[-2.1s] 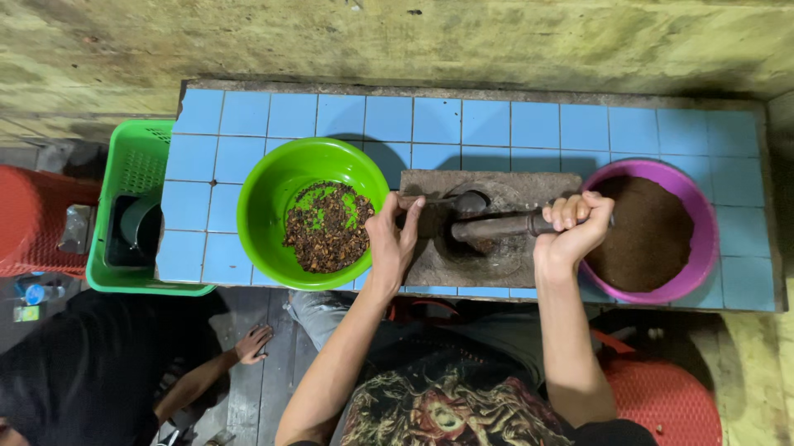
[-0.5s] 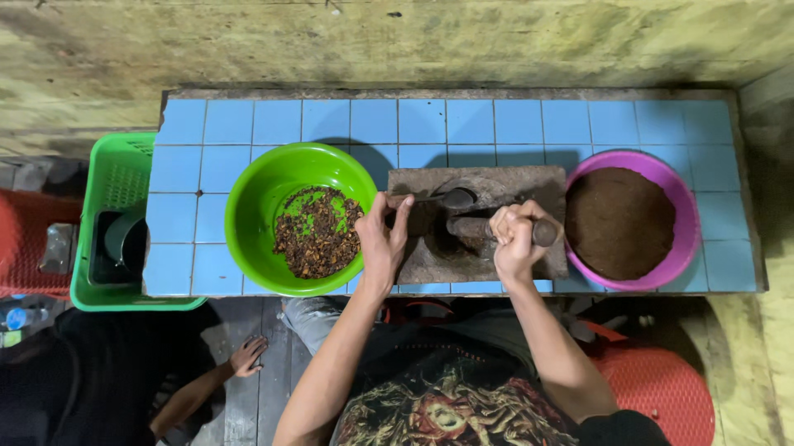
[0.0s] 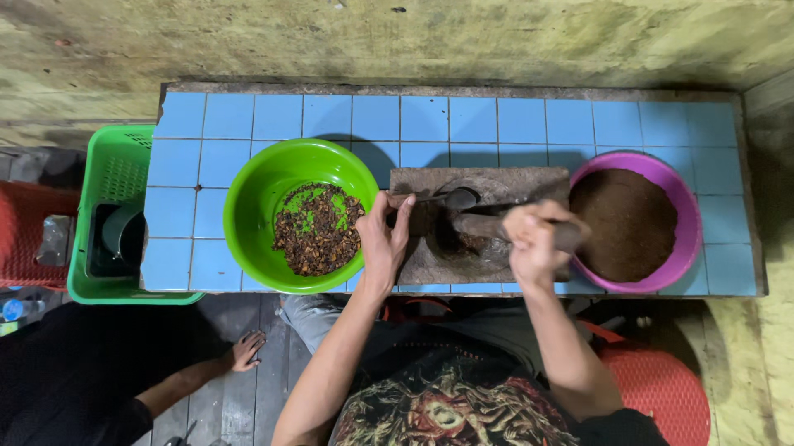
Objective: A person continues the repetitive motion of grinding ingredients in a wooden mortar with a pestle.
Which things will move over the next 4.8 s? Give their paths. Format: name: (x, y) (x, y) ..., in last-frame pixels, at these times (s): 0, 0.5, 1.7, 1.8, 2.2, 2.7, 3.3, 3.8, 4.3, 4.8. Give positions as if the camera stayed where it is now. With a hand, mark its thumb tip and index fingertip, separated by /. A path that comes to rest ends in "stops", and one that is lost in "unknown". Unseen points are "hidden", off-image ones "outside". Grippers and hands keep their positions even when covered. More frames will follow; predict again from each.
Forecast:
long dark pestle: (511, 229) (513, 231) (503, 235) (502, 231) (498, 227) (503, 224) (502, 232) (556, 258) (574, 260) (594, 261)
small metal spoon: (433, 198) (432, 199) (433, 199) (434, 198) (433, 198) (434, 199) (433, 199) (454, 212) (439, 252) hidden
left hand: (411, 200)/(404, 212) (411, 201)/(402, 215) (411, 202)/(405, 214) (411, 200)/(405, 212) (410, 201)/(404, 213) (413, 200)/(404, 214) (413, 198)/(405, 212) (457, 209)/(445, 211) (432, 247)/(423, 259) (461, 227)/(450, 242)
right hand: (525, 216)/(532, 238) (537, 226)/(542, 249) (520, 216)/(529, 242) (520, 211)/(527, 238) (511, 211)/(519, 236) (518, 209)/(524, 227) (516, 213)/(525, 238) (596, 255)/(598, 275) (626, 257)/(629, 275) (659, 267)/(654, 285)

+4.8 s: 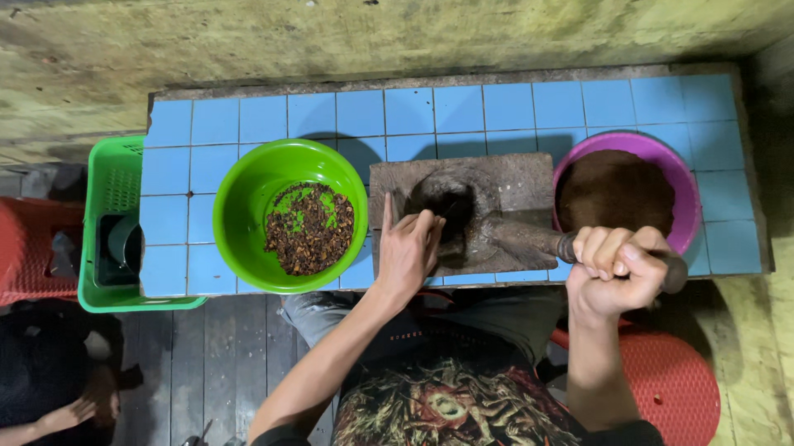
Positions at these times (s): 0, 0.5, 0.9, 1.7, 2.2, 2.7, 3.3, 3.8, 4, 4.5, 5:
small metal spoon: hidden hidden hidden (415, 226) (419, 235) (424, 244) (432, 235) (425, 229) (442, 227) (442, 202) (430, 217)
left hand: (438, 220)/(428, 237) (429, 233)/(419, 245) (430, 233)/(419, 248) (405, 226)/(403, 227) (406, 242)/(411, 241) (417, 242)/(410, 247) (424, 233)/(410, 242) (419, 228)/(408, 238) (434, 226)/(424, 234) (439, 199)/(427, 204) (424, 218)/(406, 221)
right hand: (629, 251)/(626, 269) (622, 245)/(622, 265) (624, 242)/(622, 262) (611, 242)/(615, 261) (610, 245)/(613, 264) (610, 238)/(611, 259) (614, 238)/(613, 257) (614, 239)/(612, 258) (616, 236)/(612, 258) (616, 236)/(613, 257) (611, 232)/(609, 254)

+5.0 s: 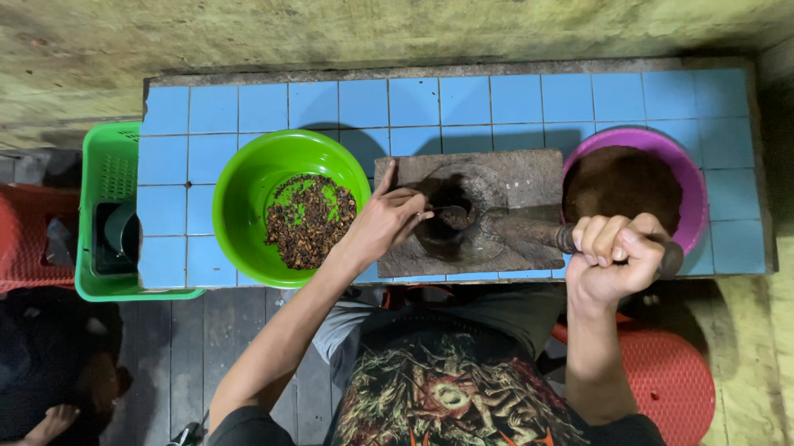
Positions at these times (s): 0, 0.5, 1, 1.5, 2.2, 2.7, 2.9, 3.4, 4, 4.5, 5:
long dark pestle: (568, 238) (564, 238) (555, 240) (522, 231) (491, 221) (517, 214) (492, 215) (524, 220) (515, 223) (481, 217) (479, 202)
small metal spoon: (437, 212) (436, 208) (438, 201) (415, 191) (426, 182) stops
left hand: (431, 213)/(412, 215) (432, 209)/(417, 210) (429, 199)/(424, 198) (404, 200)/(397, 203) (411, 192)/(399, 202) (406, 190)/(393, 201) (405, 189)/(393, 201) stops
right hand: (626, 234)/(622, 256) (621, 233)/(617, 255) (605, 234)/(605, 253) (559, 219)/(561, 240) (513, 198)/(519, 221) (565, 190)/(567, 216) (525, 188)/(527, 213) (591, 211)/(585, 236) (577, 212)/(568, 238) (484, 218)/(490, 212) (479, 176)/(479, 200)

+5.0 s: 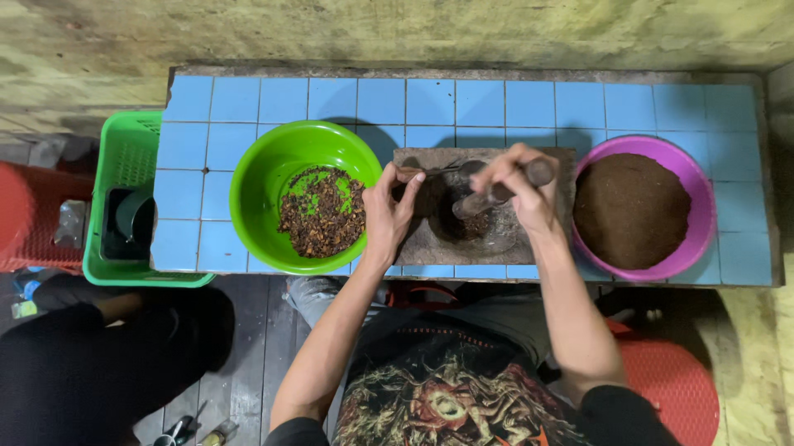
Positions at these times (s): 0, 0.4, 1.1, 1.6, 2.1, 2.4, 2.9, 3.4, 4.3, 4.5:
long dark pestle: (499, 192) (542, 189) (538, 199) (547, 192) (543, 194) (525, 199) (521, 197) (523, 199) (550, 196) (523, 205)
right hand: (500, 166)/(499, 190) (602, 149)/(602, 180) (611, 164)/(610, 190) (628, 153)/(626, 181) (620, 155)/(621, 179) (586, 157)/(589, 179) (583, 160)/(585, 184) (588, 166)/(590, 190) (637, 167)/(628, 193) (591, 176)/(590, 200)

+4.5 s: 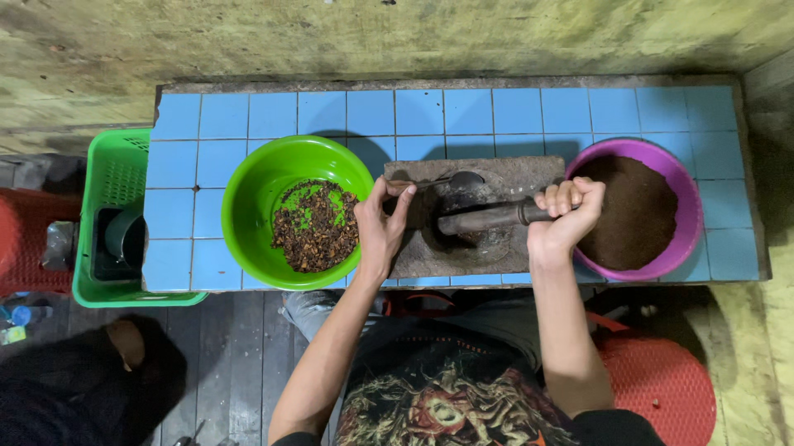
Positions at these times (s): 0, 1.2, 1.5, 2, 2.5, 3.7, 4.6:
long dark pestle: (514, 213) (510, 207) (537, 204) (529, 210) (518, 209) (525, 216) (510, 216)
right hand: (579, 182)/(579, 206) (574, 177)/(575, 200) (616, 182)/(608, 204) (604, 190)/(599, 214) (581, 183)/(579, 206) (583, 195)/(586, 218) (557, 192)/(565, 209)

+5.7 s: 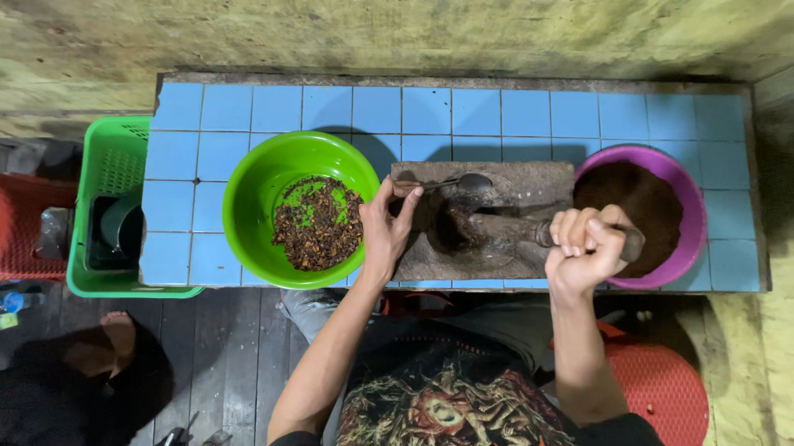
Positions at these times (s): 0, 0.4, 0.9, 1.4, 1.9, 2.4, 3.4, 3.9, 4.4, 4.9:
long dark pestle: (543, 233) (530, 221) (513, 230) (509, 229) (514, 227) (531, 231) (524, 228) (514, 222) (508, 215) (500, 207)
right hand: (597, 222)/(597, 245) (571, 204)/(575, 227) (544, 210)/(552, 234) (540, 215)/(544, 237) (544, 216)/(543, 233) (575, 222)/(577, 246) (558, 214)/(562, 237) (548, 208)/(552, 229) (533, 190)/(541, 215) (515, 178)/(522, 206)

